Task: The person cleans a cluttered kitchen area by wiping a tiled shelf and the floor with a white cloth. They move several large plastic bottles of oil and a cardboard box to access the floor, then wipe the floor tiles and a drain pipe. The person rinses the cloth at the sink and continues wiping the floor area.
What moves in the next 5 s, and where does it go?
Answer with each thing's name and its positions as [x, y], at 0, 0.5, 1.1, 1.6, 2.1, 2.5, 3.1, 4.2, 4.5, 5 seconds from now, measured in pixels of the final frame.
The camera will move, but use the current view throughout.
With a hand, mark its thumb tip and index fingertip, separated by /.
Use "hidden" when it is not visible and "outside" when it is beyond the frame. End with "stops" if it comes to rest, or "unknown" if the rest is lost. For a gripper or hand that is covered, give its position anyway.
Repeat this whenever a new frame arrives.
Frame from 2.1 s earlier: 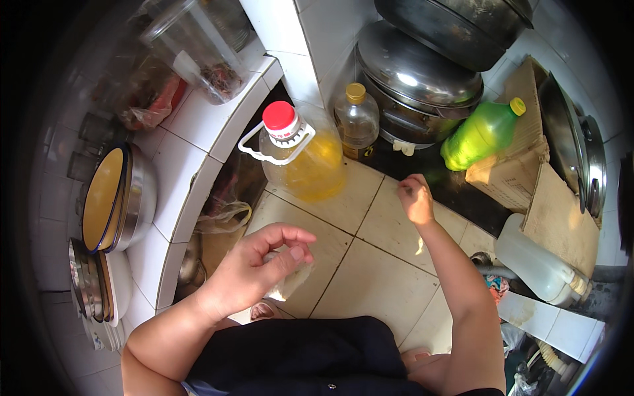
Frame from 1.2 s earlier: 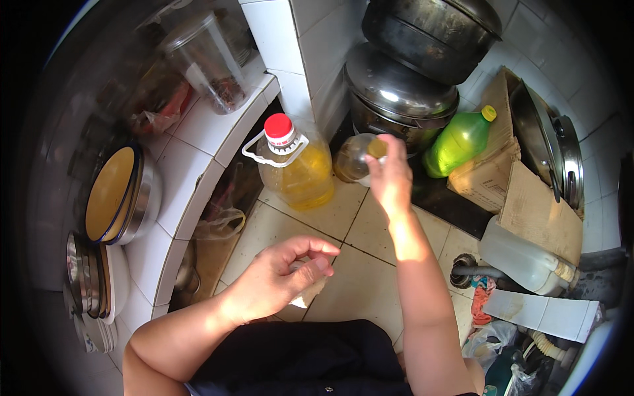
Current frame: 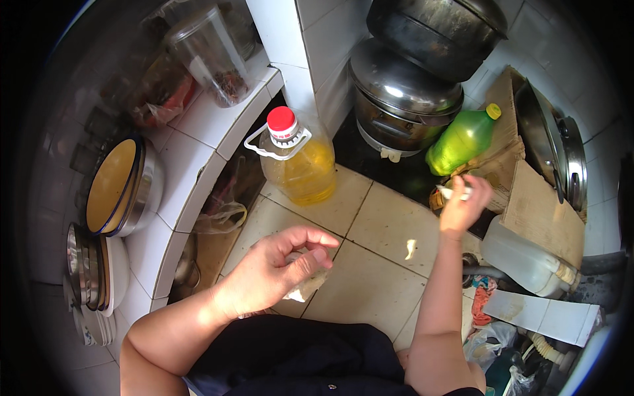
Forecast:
small dirty crumpled white wipe: [449, 192] [389, 166] [362, 152] [377, 149] [362, 136] [351, 131] [345, 148] [372, 151] [391, 168] [388, 171]
larger white cloth wipe: [305, 284] [286, 275] [267, 254] [269, 255] [264, 248] [268, 244] [270, 251] [262, 250] [274, 258] [286, 249]
left hand: [326, 256]/[333, 244] [304, 255]/[314, 246] [284, 242]/[297, 234] [287, 246]/[300, 236] [281, 242]/[295, 235] [286, 238]/[299, 230] [285, 238]/[296, 230] [281, 237]/[292, 229] [290, 239]/[301, 232] [297, 220]/[304, 214]
right hand: [456, 177]/[467, 176] [379, 175]/[393, 163] [343, 173]/[360, 156] [368, 170]/[374, 155] [352, 159]/[360, 140] [351, 153]/[345, 134] [346, 165]/[334, 155] [362, 172]/[372, 156] [371, 188]/[386, 173] [374, 195]/[385, 178]

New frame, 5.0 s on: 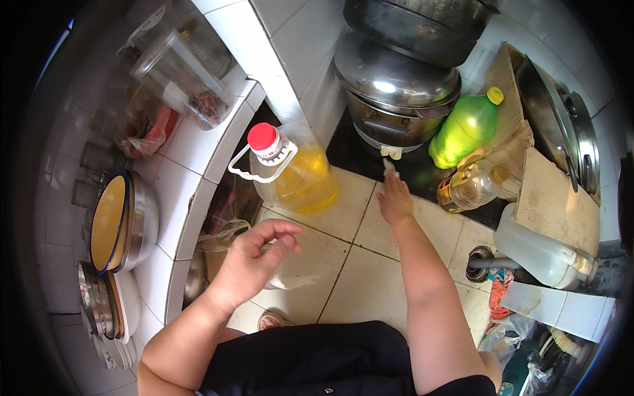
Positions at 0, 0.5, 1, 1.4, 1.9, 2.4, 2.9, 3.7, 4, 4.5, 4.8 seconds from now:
large oil jug with red cap: [293, 172] [293, 172] [293, 172] [299, 174] [358, 200] [442, 164] [448, 168] [440, 164] stops
small dirty crumpled white wipe: [389, 167] [407, 168] [356, 166] [354, 214] [389, 208] [425, 201] [461, 194] [374, 205] [363, 206] [336, 145] [341, 146]
larger white cloth wipe: [282, 272] [236, 223] [252, 220] [292, 229] [351, 275] [435, 217] [420, 200] [343, 254] [353, 233] [381, 242] [382, 257]
left hand: [289, 242]/[297, 234] [235, 201]/[229, 169] [256, 197]/[246, 180] [274, 179]/[272, 179] [357, 223]/[352, 230] [470, 169]/[463, 171] [458, 163]/[459, 145] [362, 220]/[362, 212] [358, 214]/[359, 209] [326, 155]/[326, 150] [332, 156]/[337, 146]
right hand: [378, 194]/[388, 175] [385, 191]/[399, 173] [354, 193]/[353, 171] [335, 238]/[355, 212] [340, 236]/[381, 216] [415, 205]/[451, 198] [422, 199]/[459, 192] [397, 219]/[384, 207] [348, 236]/[377, 210] [384, 243]/[384, 226] [387, 259]/[388, 243]

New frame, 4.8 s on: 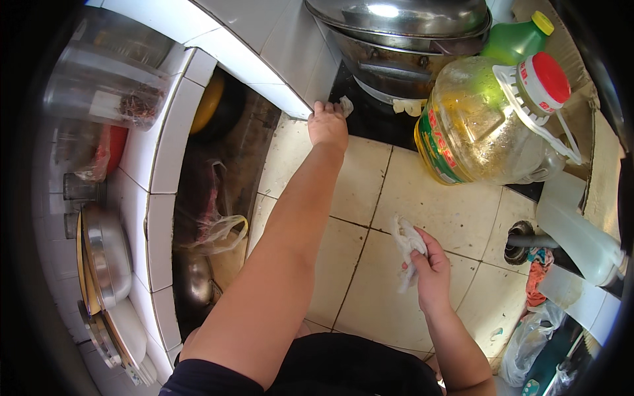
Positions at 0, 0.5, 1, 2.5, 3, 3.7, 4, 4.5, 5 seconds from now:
small dirty crumpled white wipe: [344, 106] [387, 162] [281, 128] [318, 203] hidden hidden hidden hidden [296, 149]
larger white cloth wipe: [407, 248] [411, 266] [509, 341] [511, 329] [517, 330] [522, 333] [528, 341] [528, 346] [524, 329]
left hand: [334, 120]/[338, 106] [374, 159]/[381, 151] [278, 136]/[276, 126] [316, 209]/[318, 201] [318, 203]/[319, 193] [371, 169]/[371, 163] [359, 186]/[365, 177] [378, 198]/[378, 193] [288, 162]/[286, 153]
right hand: [413, 251]/[413, 229] [423, 275]/[417, 246] [518, 353]/[512, 317] [524, 341]/[523, 306] [529, 345]/[523, 308] [534, 347]/[531, 314] [538, 351]/[537, 317] [541, 362]/[533, 324] [534, 346]/[526, 308]

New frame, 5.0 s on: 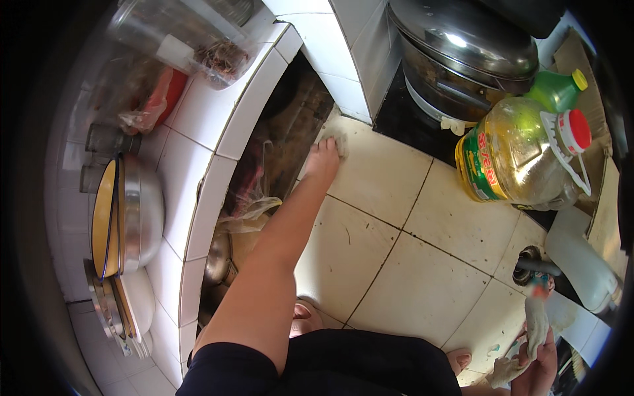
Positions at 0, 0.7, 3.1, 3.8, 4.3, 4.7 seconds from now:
small dirty crumpled white wipe: [339, 145] [338, 120] [307, 183] [303, 214] [290, 225] [268, 272]
larger white cloth wipe: [532, 332] [519, 327] [469, 330] [438, 339] [437, 350] [419, 336]
left hand: [330, 156]/[328, 147] [346, 143]/[336, 124] [330, 202]/[306, 187] [326, 243]/[302, 220] [307, 252]/[289, 231] [289, 291]/[269, 277]
right hand: [541, 344]/[534, 316] [532, 328]/[525, 306] [481, 330]/[482, 290] [444, 347]/[446, 314] [445, 361]/[447, 331] [426, 338]/[422, 310]

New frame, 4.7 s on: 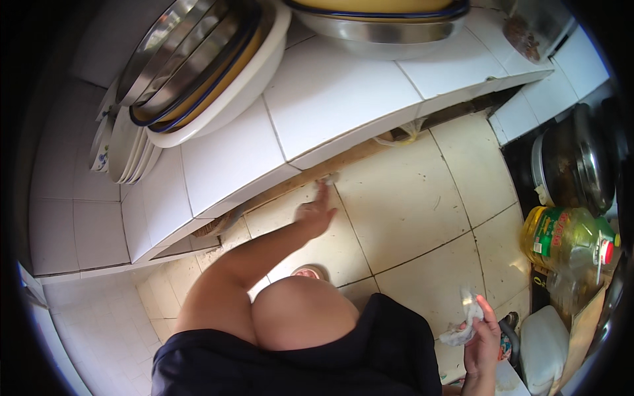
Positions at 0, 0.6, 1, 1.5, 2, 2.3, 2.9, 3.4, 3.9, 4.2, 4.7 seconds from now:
small dirty crumpled white wipe: [328, 180] [266, 213] [304, 200] [255, 229] [236, 236] [237, 244] [240, 260] [284, 231] [242, 240] [247, 225] [378, 250]
larger white cloth wipe: [467, 318] [465, 315] [459, 315] [460, 311] [455, 310] [452, 311] [416, 241] [405, 243] [409, 259] [410, 262] [417, 263]
left hand: [335, 212]/[324, 186] [275, 234]/[267, 213] [298, 219]/[297, 198] [252, 238]/[251, 223] [245, 241]/[243, 230] [241, 238]/[239, 234] [236, 252]/[236, 251] [279, 233]/[282, 229] [239, 236]/[242, 232] [251, 225]/[250, 224] [365, 242]/[370, 234]
right hand: [475, 321]/[479, 297] [475, 314]/[478, 293] [470, 315]/[473, 293] [472, 311]/[475, 290] [467, 309]/[469, 290] [463, 311]/[467, 289] [426, 242]/[424, 219] [411, 253]/[420, 219] [415, 268]/[421, 236] [416, 272]/[423, 238] [426, 257]/[430, 240]

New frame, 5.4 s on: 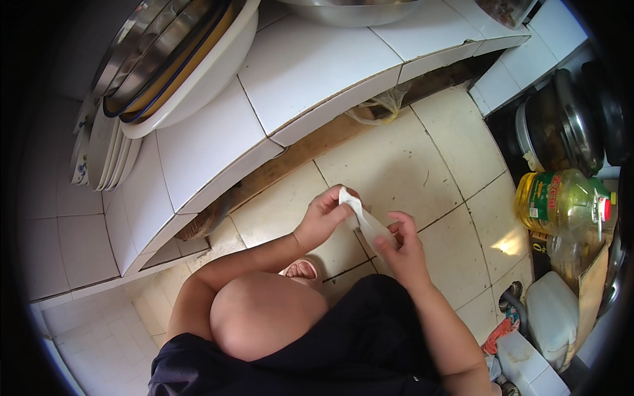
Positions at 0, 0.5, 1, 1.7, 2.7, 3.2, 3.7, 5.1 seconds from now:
larger white cloth wipe: [366, 219] [359, 208] [363, 214] [489, 172] [385, 143] [436, 116] [507, 194] [511, 287]
left hand: [351, 206]/[354, 202] [337, 181]/[342, 182] [329, 174]/[337, 174] [325, 214]/[332, 212] [310, 244]/[317, 243] [308, 244]/[314, 241] [317, 236]/[324, 235] [429, 229]/[426, 217]
right hand: [384, 232]/[388, 220] [392, 235]/[397, 219] [404, 247]/[396, 229] [468, 190]/[486, 177] [380, 176]/[380, 153] [413, 140]/[429, 122] [486, 204]/[504, 198] [486, 273]/[502, 281]

